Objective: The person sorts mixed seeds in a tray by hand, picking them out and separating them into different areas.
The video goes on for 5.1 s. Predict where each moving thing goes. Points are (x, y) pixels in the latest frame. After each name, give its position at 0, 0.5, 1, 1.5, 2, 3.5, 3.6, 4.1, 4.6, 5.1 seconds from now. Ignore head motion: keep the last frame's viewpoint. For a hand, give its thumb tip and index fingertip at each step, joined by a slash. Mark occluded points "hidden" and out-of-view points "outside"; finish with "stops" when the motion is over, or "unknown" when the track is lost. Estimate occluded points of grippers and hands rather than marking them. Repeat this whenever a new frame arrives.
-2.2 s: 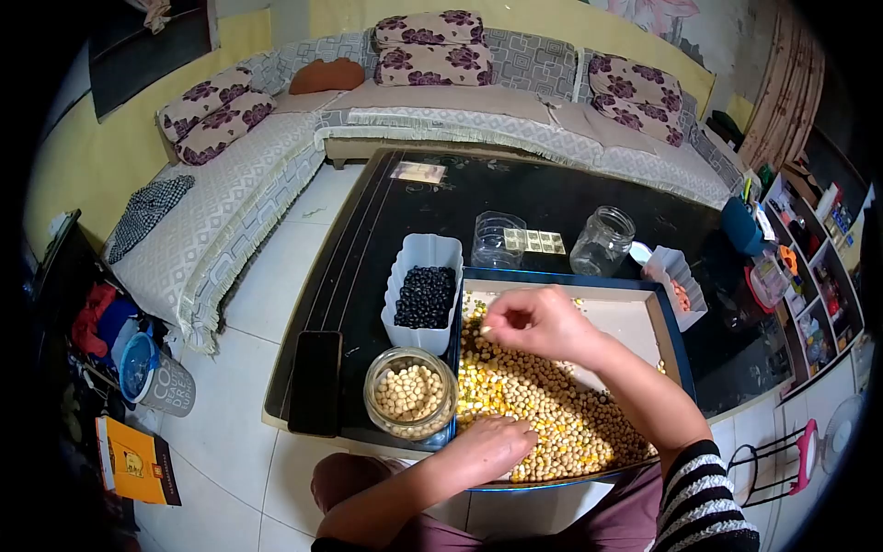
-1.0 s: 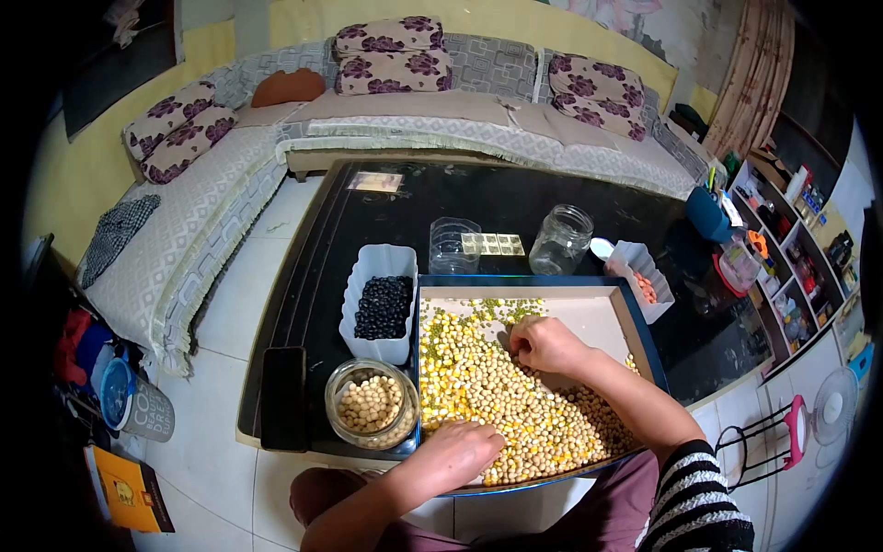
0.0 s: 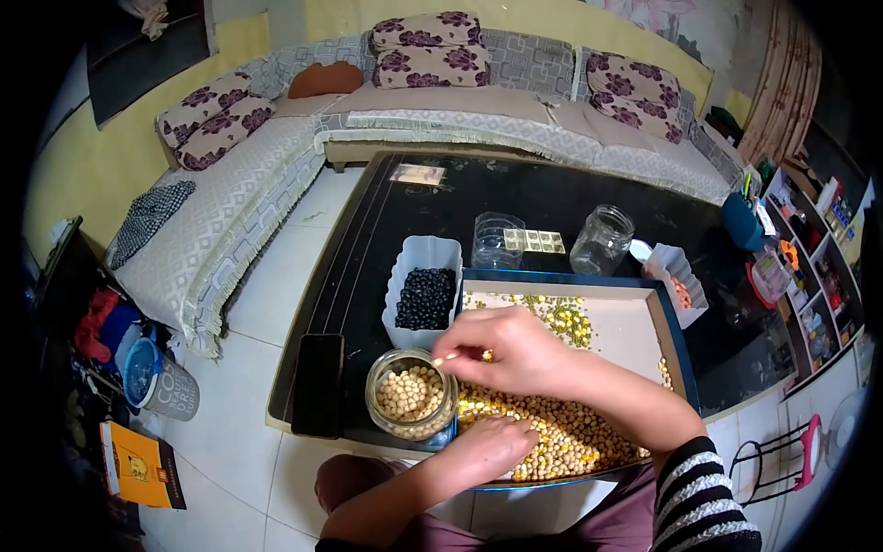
right hand: (449, 366)/(445, 356) (533, 334)/(529, 324) (546, 338)/(539, 329) (537, 342)/(533, 333) (530, 325)/(530, 324) (544, 340)/(540, 333) (539, 342)/(534, 333) (540, 336)/(541, 329) (435, 368)/(434, 355) (560, 347)/(557, 336)

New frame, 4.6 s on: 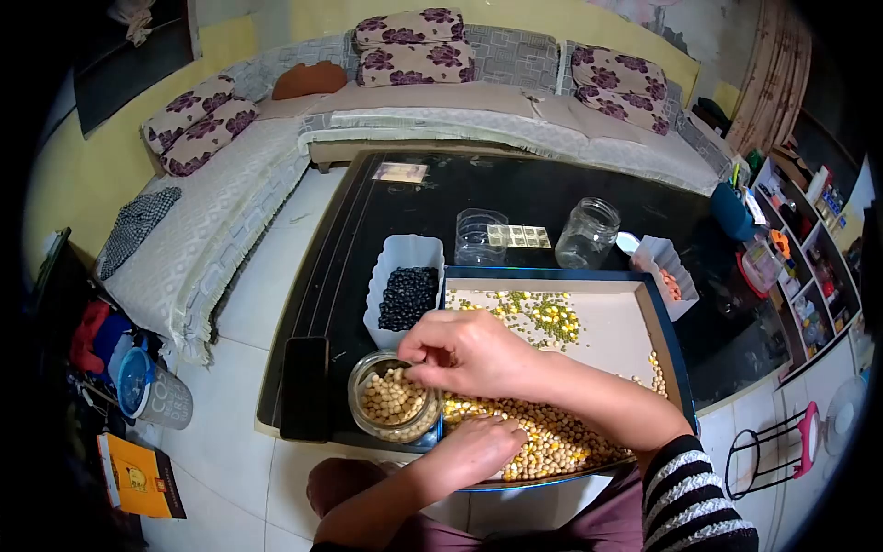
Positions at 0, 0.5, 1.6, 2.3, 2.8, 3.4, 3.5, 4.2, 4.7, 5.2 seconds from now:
right hand: (416, 370)/(414, 357) (547, 342)/(543, 331) (520, 333)/(516, 326) (510, 316)/(507, 304) (539, 349)/(533, 339) (543, 349)/(537, 342) (544, 349)/(538, 342) (541, 337)/(536, 330) (541, 347)/(533, 336) (541, 348)/(537, 341)

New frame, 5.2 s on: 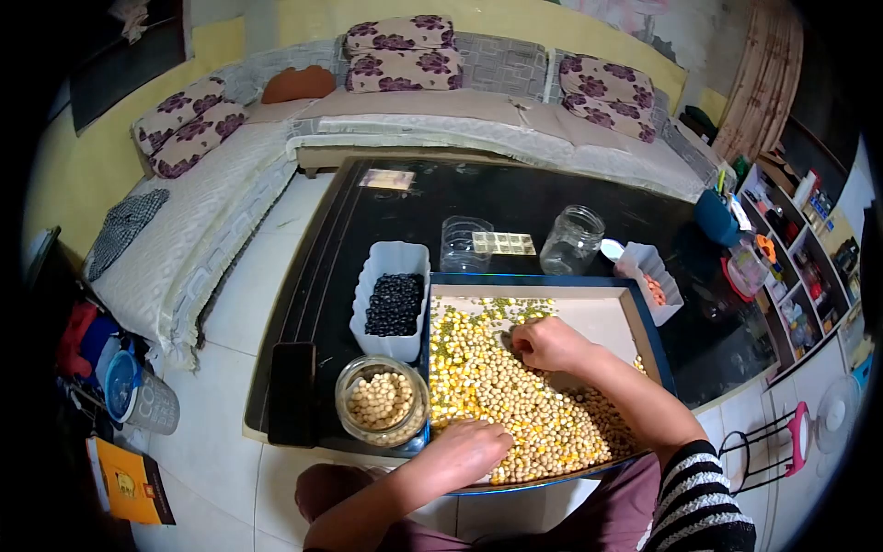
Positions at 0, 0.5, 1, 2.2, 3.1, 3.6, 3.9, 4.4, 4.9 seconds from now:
pinch of pale soybeans: (519, 349) (400, 377) hidden hidden hidden hidden hidden hidden hidden
left hand: (504, 452)/(495, 448) (504, 452)/(493, 449) (504, 451)/(493, 450) (519, 458)/(518, 451) (518, 446)/(515, 438) (506, 452)/(503, 445) stops
right hand: (527, 354)/(522, 347) (411, 377)/(399, 369) (474, 359)/(467, 321) (548, 324)/(544, 307) (584, 358)/(584, 345) (572, 369)/(569, 358) (576, 371)/(572, 367) (570, 372)/(563, 367) (576, 364)/(573, 359)

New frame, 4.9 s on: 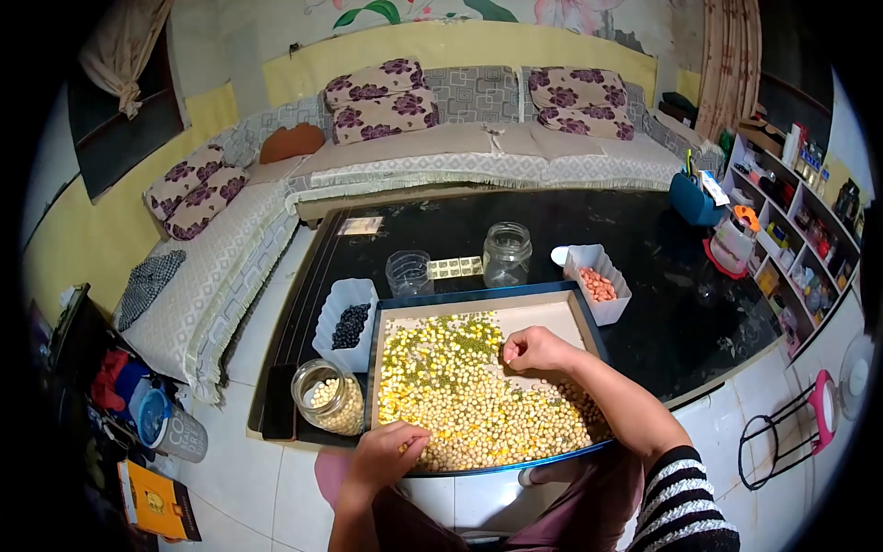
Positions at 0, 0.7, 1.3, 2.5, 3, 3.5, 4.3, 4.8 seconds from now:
right hand: (512, 367)/(509, 362) (386, 353)/(382, 346) (457, 350)/(453, 339) (531, 386)/(528, 380) (418, 360)/(420, 353) (363, 354)/(358, 337) (476, 408)/(476, 359) (525, 338)/(525, 324)

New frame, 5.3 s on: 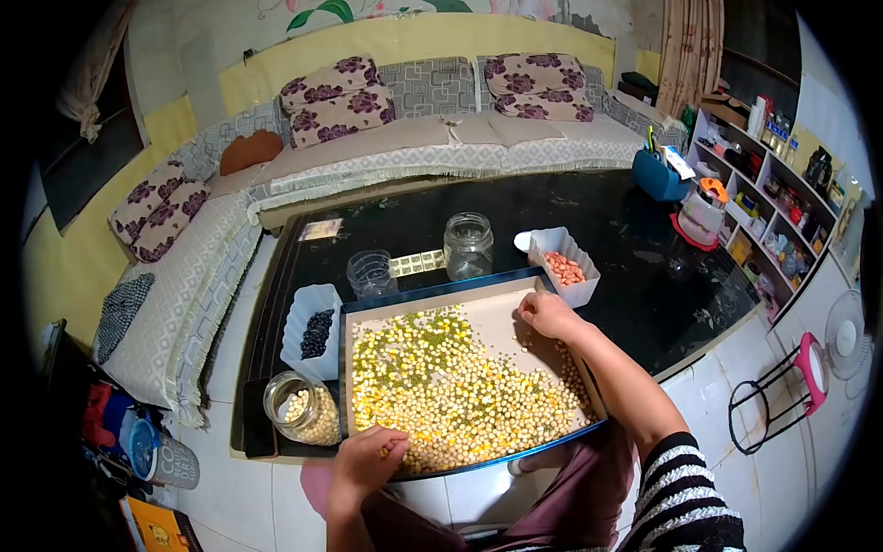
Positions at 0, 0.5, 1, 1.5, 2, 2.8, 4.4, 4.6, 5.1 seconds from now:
right hand: (523, 317)/(522, 316) (527, 352)/(520, 334) (502, 346)/(500, 339) (491, 343)/(489, 339) (479, 334)/(482, 329) (296, 384)/(290, 374) (488, 337)/(484, 333) (489, 340)/(486, 335) (468, 338)/(465, 334)

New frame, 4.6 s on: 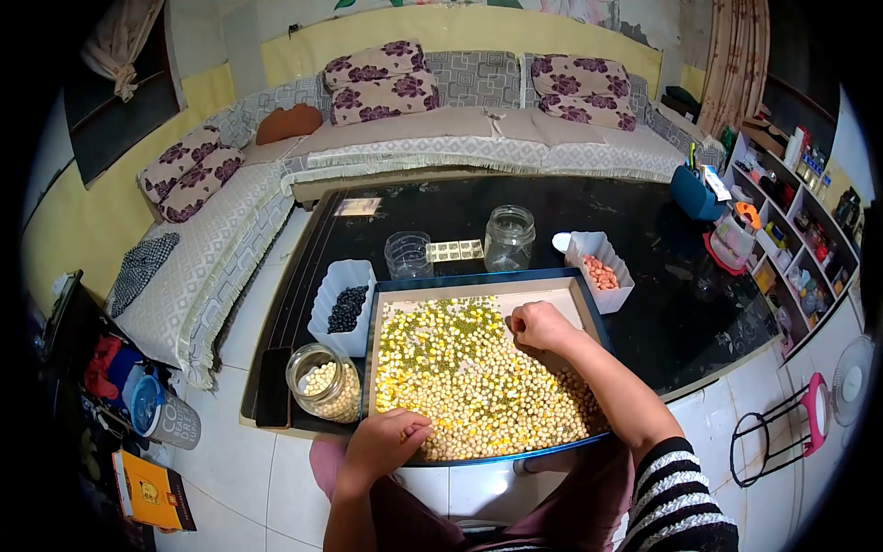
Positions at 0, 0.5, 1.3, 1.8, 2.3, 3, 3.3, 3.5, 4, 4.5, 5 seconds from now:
pinch of pale soybeans: hidden hidden hidden hidden hidden (369, 342) (331, 345) hidden hidden hidden hidden
right hand: (520, 335)/(517, 330) (502, 330)/(499, 326) (446, 327)/(441, 321) (506, 337)/(504, 331) (514, 343)/(511, 335) (380, 342)/(374, 338) (344, 347)/(334, 338) (465, 326)/(463, 321) (505, 344)/(502, 337) stops

